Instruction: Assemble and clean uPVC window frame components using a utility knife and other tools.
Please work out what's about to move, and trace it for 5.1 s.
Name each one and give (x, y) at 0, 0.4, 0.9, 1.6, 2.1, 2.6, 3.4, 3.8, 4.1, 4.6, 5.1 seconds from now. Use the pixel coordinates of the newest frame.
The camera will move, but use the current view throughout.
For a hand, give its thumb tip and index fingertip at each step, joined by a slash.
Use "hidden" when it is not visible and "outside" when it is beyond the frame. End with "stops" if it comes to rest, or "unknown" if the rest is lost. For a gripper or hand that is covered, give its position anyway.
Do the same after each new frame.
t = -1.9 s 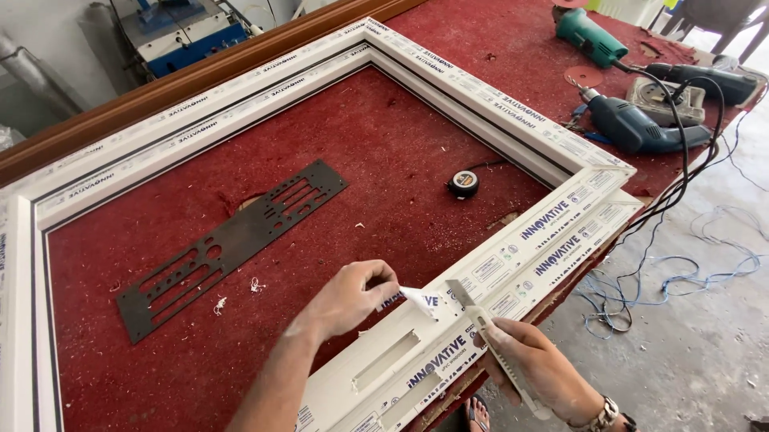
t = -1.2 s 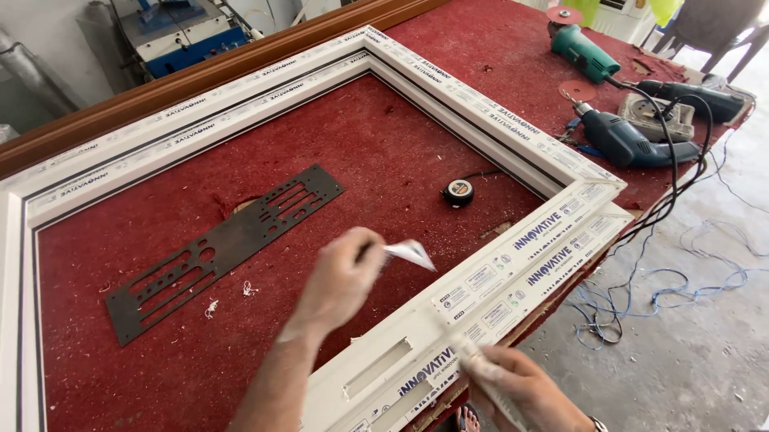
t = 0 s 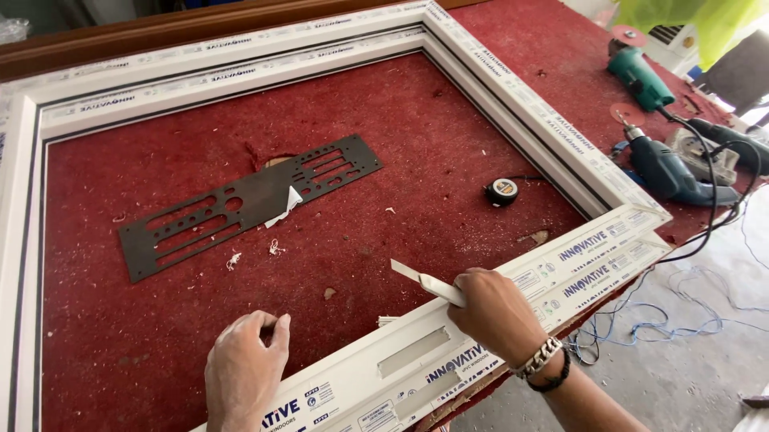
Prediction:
white utility knife: (442, 289) (583, 274) (591, 310) (519, 300) (529, 322) (531, 333) (529, 403) (549, 420) (565, 310) (499, 275) (483, 269)
left hand: (286, 321)/(277, 340) (361, 317)/(364, 310) (444, 318)/(452, 301) (397, 410)/(391, 379) (455, 361)/(459, 326) (458, 345)/(462, 327) (470, 348)/(474, 361) (480, 363)/(482, 386) (464, 335)/(446, 329) (492, 327)/(432, 286) (480, 316)/(434, 284)
right hand: (459, 305)/(464, 310) (558, 280)/(555, 296) (574, 312)/(561, 322) (527, 314)/(507, 303) (537, 323)/(518, 291) (540, 346)/(517, 303) (559, 419)/(526, 388) outside/(533, 405) (536, 323)/(524, 314) (482, 281)/(477, 291) (466, 279)/(469, 290)

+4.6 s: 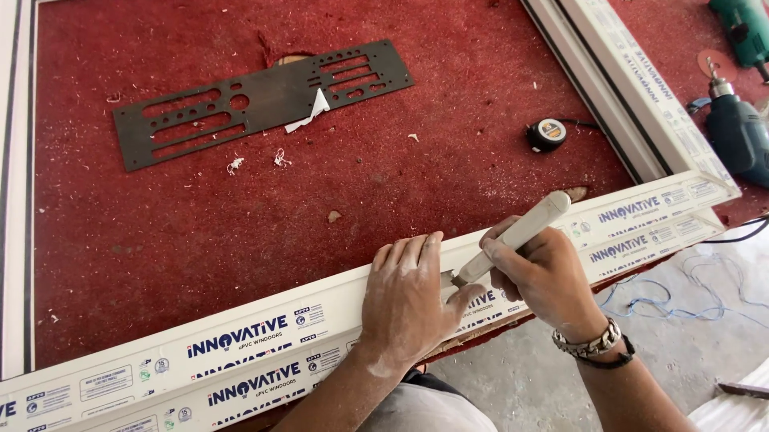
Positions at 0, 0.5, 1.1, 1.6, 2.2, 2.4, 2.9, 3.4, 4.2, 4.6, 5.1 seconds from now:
white utility knife: (511, 238) (494, 227) (494, 230) (579, 263) (531, 290) (526, 286) (521, 287) (510, 257) (538, 322) (477, 353) (432, 370)
left hand: (489, 294)/(431, 235) (478, 278)/(434, 233) (470, 274)/(435, 232) (461, 304)/(440, 249) (451, 303)/(456, 261) (452, 299)/(453, 270) (455, 300)/(450, 262) (453, 299)/(447, 271) (381, 328)/(378, 309) (383, 326)/(386, 287) (374, 338)/(383, 295)
right hand: (489, 241)/(481, 251) (472, 236)/(472, 247) (468, 240)/(468, 251) (575, 253)/(544, 253) (496, 284)/(485, 273) (492, 285)/(480, 274) (488, 286)/(477, 276) (485, 257)/(474, 261) (527, 318)/(506, 288) (449, 341)/(445, 309) (405, 357)/(406, 324)

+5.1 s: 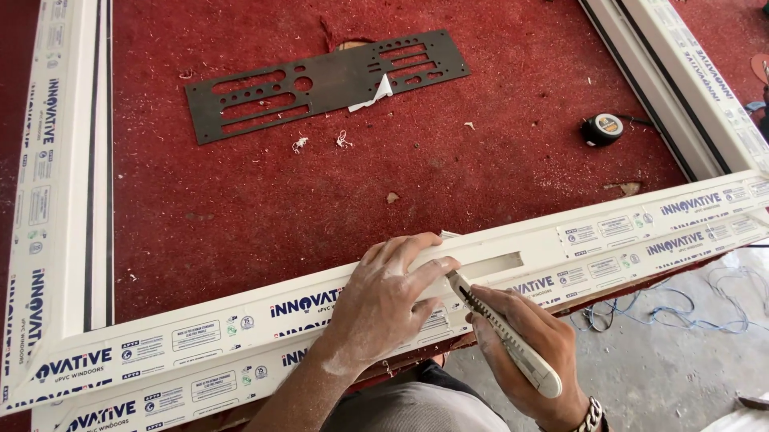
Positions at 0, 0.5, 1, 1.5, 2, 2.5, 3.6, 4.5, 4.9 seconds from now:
white utility knife: (505, 334) (500, 335) (541, 298) (661, 312) (593, 259) (561, 252) (540, 257) (649, 245) (691, 282)
left hand: (440, 305)/(451, 265) (437, 304)/(445, 270) (440, 302)/(439, 260) (524, 310)/(502, 234) (457, 235)/(455, 232) (462, 234)/(461, 230) (455, 228)/(458, 223) (423, 205)/(416, 185) (491, 278)/(468, 224)
right hand: (477, 321)/(478, 290) (472, 321)/(470, 290) (518, 292)/(505, 272) (652, 296)/(632, 270) (586, 248)/(560, 234) (539, 231)/(521, 241) (532, 236)/(508, 249) (650, 234)/(625, 216) (706, 271)/(672, 243)

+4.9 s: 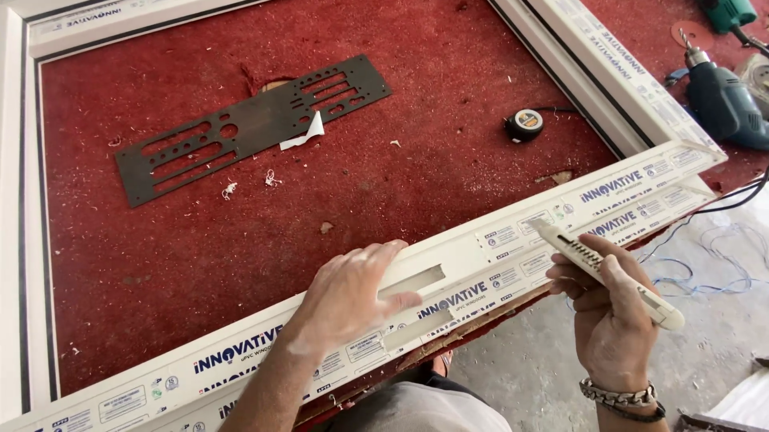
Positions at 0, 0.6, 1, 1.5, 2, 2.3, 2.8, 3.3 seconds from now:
white utility knife: (607, 274) (556, 333) (552, 330) (540, 323) (476, 348) (481, 346) (482, 343) (477, 340)
left hand: (419, 297)/(397, 244) (398, 309)/(364, 247) (403, 333)/(393, 318) (416, 367)/(405, 371) (450, 366)/(419, 341) (456, 362)/(421, 345) (456, 363)/(423, 345) (452, 355)/(423, 342)
right hand: (615, 262)/(587, 236) (556, 337)/(532, 320) (615, 360)/(550, 312) (548, 340)/(528, 302) (478, 368)/(444, 331) (478, 366)/(443, 331) (480, 366)/(448, 333) (476, 360)/(451, 322)

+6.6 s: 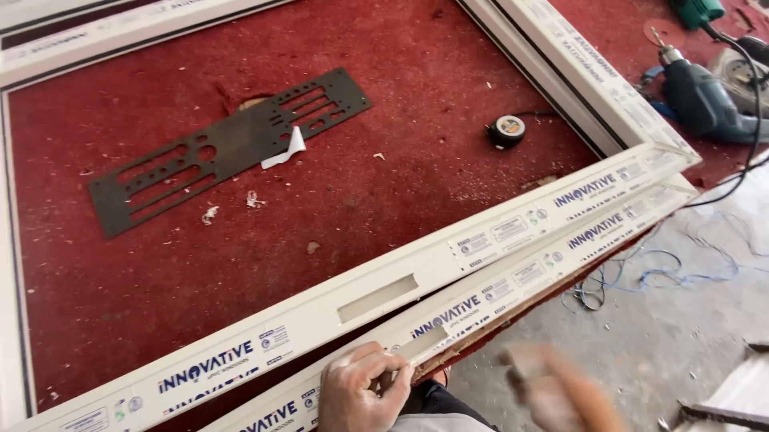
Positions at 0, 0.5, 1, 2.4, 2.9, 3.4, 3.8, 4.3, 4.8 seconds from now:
white utility knife: hidden (477, 349) (429, 395) (505, 367) (490, 364) (465, 366) (446, 376) (458, 387) (457, 377)
left hand: (408, 366)/(403, 367) (399, 370)/(393, 376) (356, 381)/(355, 381) (481, 322)/(474, 332) unknown

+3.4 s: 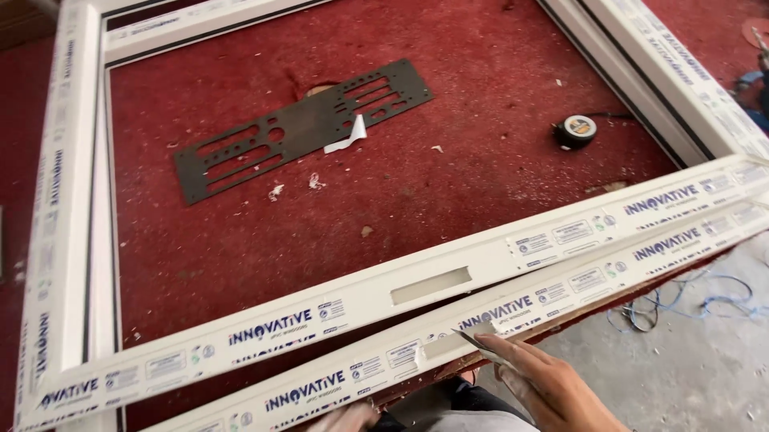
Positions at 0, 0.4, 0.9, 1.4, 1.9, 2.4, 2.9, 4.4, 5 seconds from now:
white utility knife: (502, 364) (483, 372) (494, 383) (493, 374) (495, 366) (520, 366) (509, 351) (421, 415) (415, 411)
strip of printed protective film: (435, 338) (435, 338) (435, 338) (435, 338) (434, 336) (439, 335) (451, 331) (369, 376) (361, 376)
left hand: (381, 408)/(381, 406) (413, 361)/(405, 364) (415, 361)/(395, 362) (411, 363)/(401, 369) (406, 370)/(404, 354) (430, 348)/(421, 342) (433, 332)/(426, 350) (367, 378)/(364, 369) (361, 383)/(354, 381)
right hand: (506, 374)/(480, 331) (495, 391)/(450, 344) (465, 395)/(443, 362) (473, 380)/(444, 351) (482, 380)/(446, 353) (505, 380)/(470, 353) (487, 370)/(459, 336) outside/(433, 398) outside/(423, 394)

